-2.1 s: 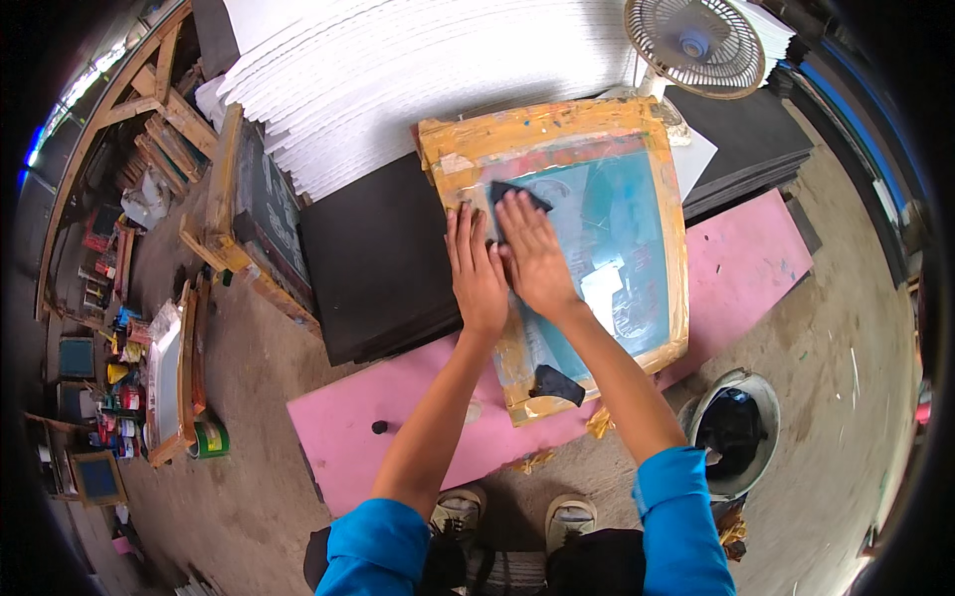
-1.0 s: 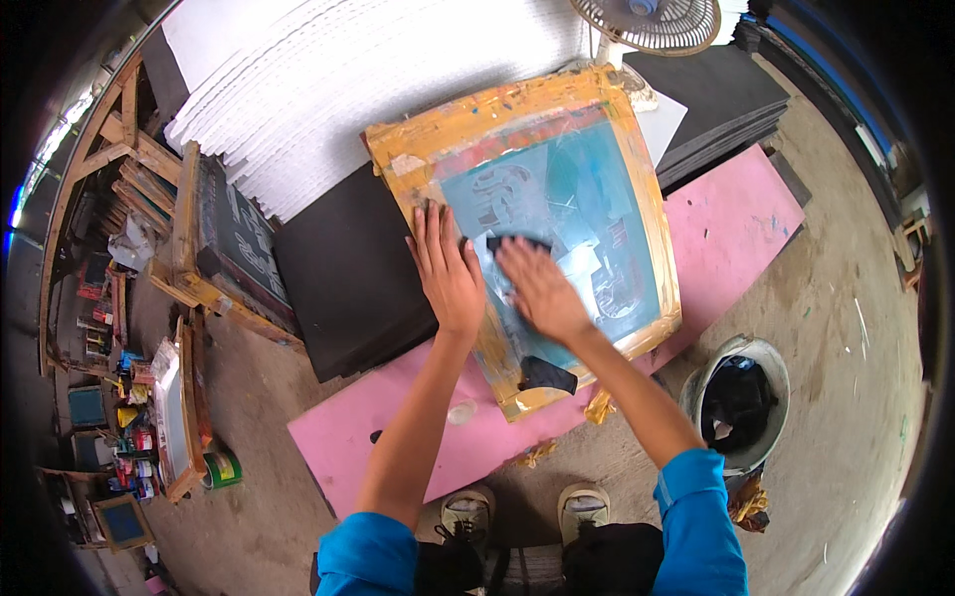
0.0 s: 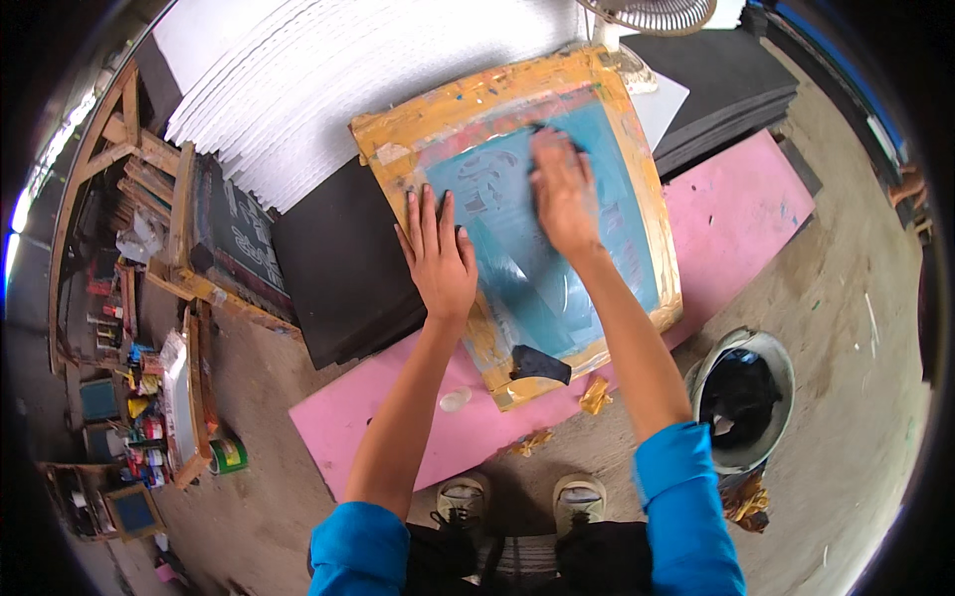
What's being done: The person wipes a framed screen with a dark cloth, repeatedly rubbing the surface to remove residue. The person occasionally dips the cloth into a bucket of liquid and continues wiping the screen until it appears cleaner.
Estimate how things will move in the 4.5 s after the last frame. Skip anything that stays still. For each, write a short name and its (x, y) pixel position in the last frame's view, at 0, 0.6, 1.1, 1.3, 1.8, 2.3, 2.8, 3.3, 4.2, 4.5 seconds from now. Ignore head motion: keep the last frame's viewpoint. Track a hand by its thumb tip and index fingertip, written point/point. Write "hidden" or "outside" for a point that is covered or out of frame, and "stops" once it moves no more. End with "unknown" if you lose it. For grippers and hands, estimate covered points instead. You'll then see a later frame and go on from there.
wooden screen-printing frame with blue mesh: (534, 223) (534, 223) (534, 223) (534, 223) (534, 223) (534, 223) (534, 223) (534, 223) (537, 238) (539, 244)
black cloth: (554, 145) (522, 264) (547, 240) (564, 278) (554, 320) (591, 285) (583, 213) (589, 368) (597, 381) (597, 381)
dark blue-grey cloth: (539, 365) (539, 365) (539, 365) (539, 365) (539, 365) (539, 365) (539, 365) (539, 365) (621, 289) (649, 205)
left hand: (459, 231)/(450, 196) (454, 234)/(446, 200) (453, 229)/(444, 192) (456, 227)/(445, 191) (465, 255)/(458, 219) (467, 266)/(460, 228) (467, 268)/(457, 231) (492, 344)/(483, 299) (490, 330)/(435, 276) (482, 308)/(429, 258)
right hand: (522, 188)/(521, 148) (495, 314)/(505, 261) (507, 286)/(525, 235) (530, 331)/(540, 272) (519, 368)/(525, 317) (525, 331)/(556, 278) (509, 249)/(546, 197) (571, 381)/(564, 356) (624, 281)/(638, 280) (647, 197)/(658, 185)

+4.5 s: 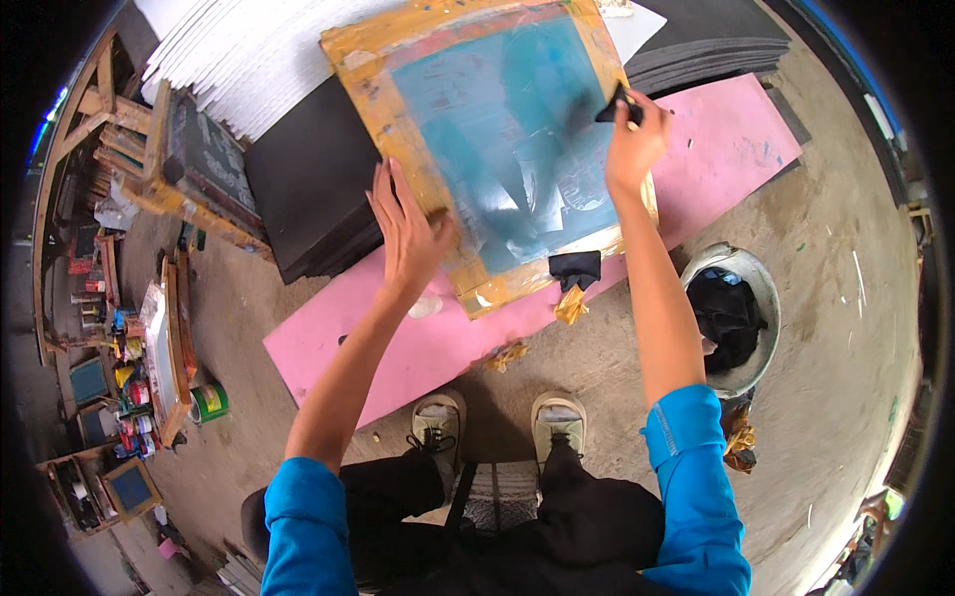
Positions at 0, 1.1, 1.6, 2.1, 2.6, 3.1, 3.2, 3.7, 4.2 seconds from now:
dark blue-grey cloth: (618, 107) (532, 137) (552, 29) (559, 49) (569, 42) (532, 58) (527, 83) (541, 32) (556, 23)
right hand: (618, 105)/(629, 93) (511, 174)/(520, 127) (498, 74)/(526, 30) (512, 72)/(549, 31) (562, 54)/(560, 39) (535, 67)/(526, 61) (534, 83)/(526, 79) (546, 42)/(542, 37) (558, 35)/(556, 30)

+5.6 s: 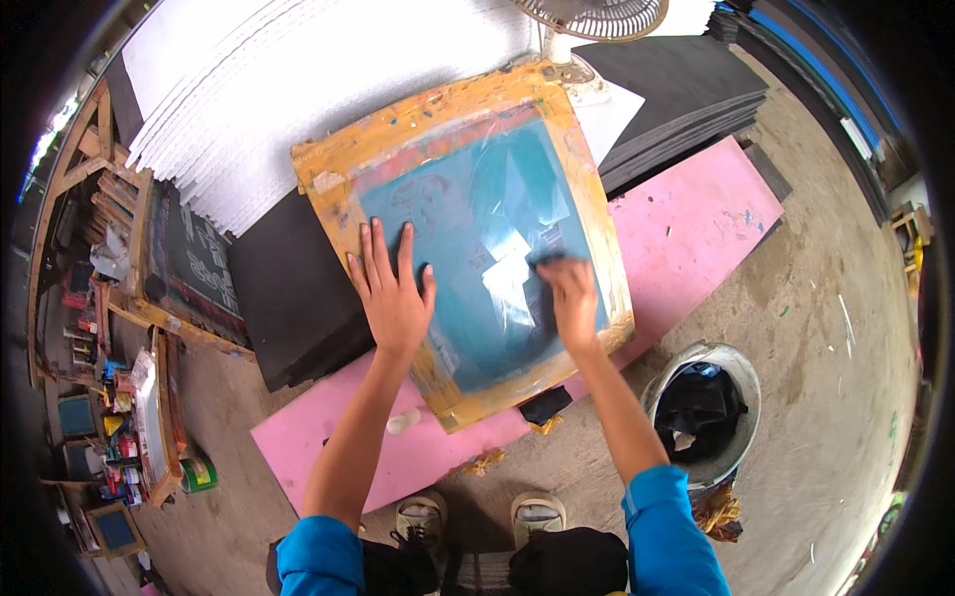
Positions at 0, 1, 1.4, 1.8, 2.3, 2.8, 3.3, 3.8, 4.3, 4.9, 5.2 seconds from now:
dark blue-grey cloth: (554, 267) (507, 277) (527, 221) (555, 154) (524, 207) (498, 295) (440, 347) (447, 369) (451, 390) (473, 386) (430, 360)
small translucent plastic bottle: (403, 420) (403, 420) (403, 420) (403, 420) (403, 420) (403, 420) (403, 420) (403, 420) (403, 420) (410, 405) (325, 407)
left hand: (423, 268)/(407, 226) (429, 270)/(409, 228) (432, 271)/(408, 227) (445, 270)/(420, 224) (444, 274)/(417, 227) (455, 334)/(443, 277) (436, 366)/(437, 329) (409, 355)/(417, 353) (422, 391)/(414, 366) (429, 415)/(419, 391) (378, 418)/(350, 359)
right hand: (551, 273)/(542, 268) (511, 291)/(499, 284) (506, 252)/(499, 219) (520, 184)/(521, 148) (482, 243)/(487, 203) (490, 323)/(473, 296) (459, 335)/(456, 322) (470, 340)/(470, 323) (443, 394)/(455, 379) (456, 378)/(464, 364) (413, 342)/(411, 328)

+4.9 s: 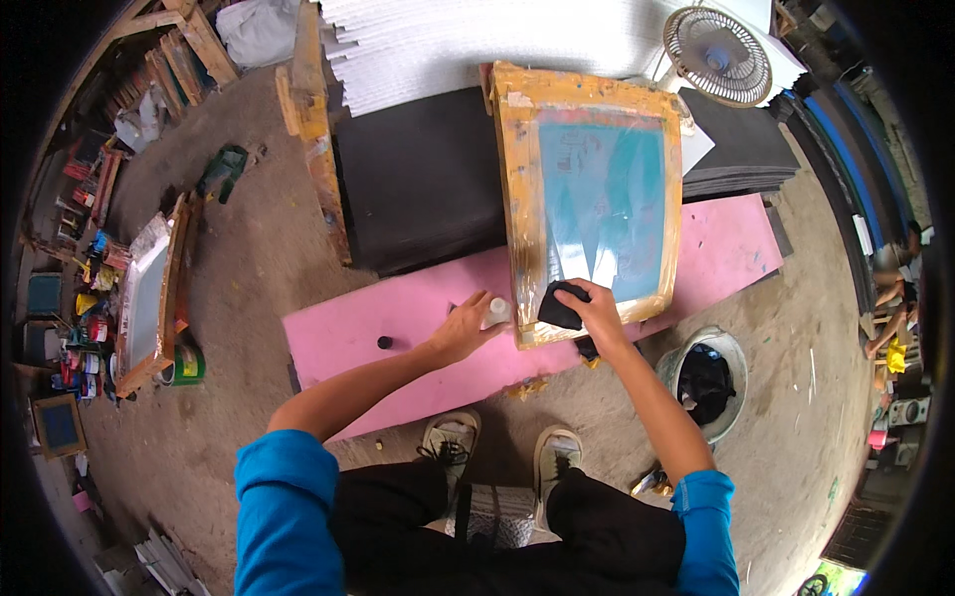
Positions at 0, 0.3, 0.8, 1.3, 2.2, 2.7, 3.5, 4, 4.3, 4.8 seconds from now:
dark blue-grey cloth: (563, 304) (588, 266) (601, 302) (582, 276) (602, 169) (590, 165) (620, 129) (563, 156) (609, 149) (637, 133)
small translucent plastic bottle: (495, 311) (535, 254) (572, 285) (540, 266) (500, 319) stops
left hand: (504, 327)/(500, 304) (555, 283)/(546, 228) (558, 301)/(551, 262) (536, 284)/(532, 252) (538, 203)/(532, 162) (531, 186)/(527, 149) (530, 191)/(539, 153) (517, 192)/(526, 152) (518, 195)/(527, 153) (525, 189)/(533, 152)
right hand: (555, 292)/(555, 286) (584, 236)/(574, 228) (608, 248)/(595, 243) (586, 241)/(573, 240) (569, 187)/(586, 160) (544, 208)/(567, 168) (579, 147)/(600, 116) (533, 188)/(537, 150) (581, 174)/(592, 144) (599, 150)/(617, 123)

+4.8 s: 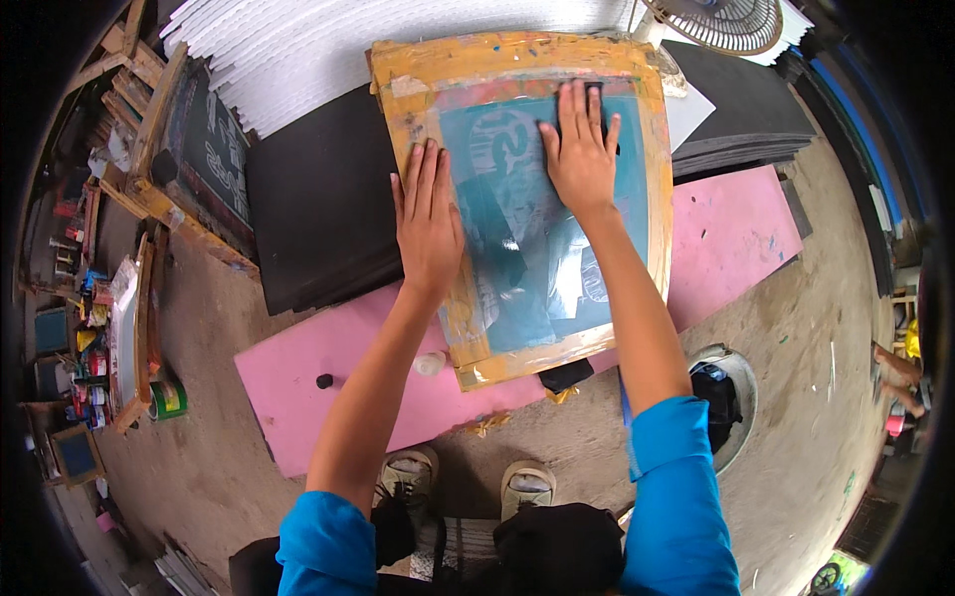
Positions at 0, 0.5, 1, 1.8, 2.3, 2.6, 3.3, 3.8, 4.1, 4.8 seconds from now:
black cloth: (566, 375) (566, 375) (566, 375) (566, 375) (566, 375) (566, 375) (635, 198) (559, 105) (498, 139) (546, 99)
dark blue-grey cloth: (583, 104) (596, 183) (583, 129) (522, 222) (512, 287) (533, 352) stops
left hand: (442, 202)/(444, 153) (438, 205)/(439, 156) (441, 204)/(440, 158) (443, 196)/(437, 154) (451, 195)/(437, 154) (459, 229)/(442, 183) (462, 222)/(441, 176) (447, 187)/(434, 147) (441, 191)/(433, 147) (432, 190)/(430, 148)
right hand: (542, 133)/(563, 93) (560, 208)/(582, 170) (528, 157)/(572, 116) (489, 281)/(505, 223) (478, 336)/(501, 285) (562, 345)/(565, 325) (632, 162)/(649, 162) (532, 133)/(556, 101) (497, 176)/(494, 131) (472, 184)/(477, 136)

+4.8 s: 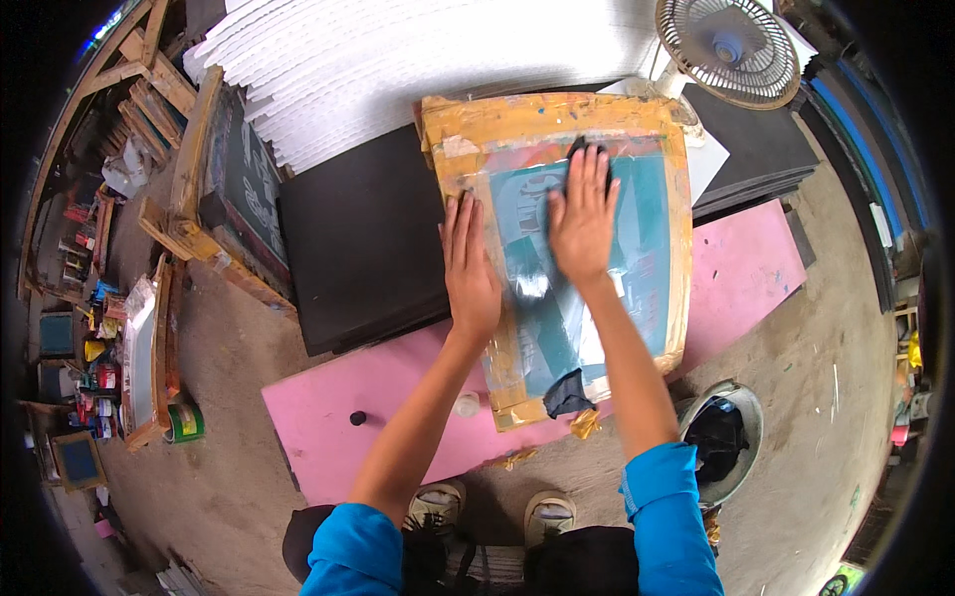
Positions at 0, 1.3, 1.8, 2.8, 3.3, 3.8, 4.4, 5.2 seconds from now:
black cloth: (588, 159) (578, 269) (585, 285) (552, 231) (498, 199) (635, 158) (615, 250) (610, 167)
left hand: (478, 243)/(477, 202) (506, 242)/(493, 199) (506, 244)/(493, 201) (482, 246)/(487, 207) (475, 252)/(460, 206) (485, 244)/(472, 202) (499, 239)/(497, 199) (504, 241)/(503, 200)
right hand: (512, 235)/(519, 189) (541, 302)/(553, 261) (548, 318)/(558, 278) (519, 261)/(532, 213) (484, 245)/(475, 201) (588, 181)/(614, 144) (563, 278)/(582, 241) (546, 190)/(565, 150)

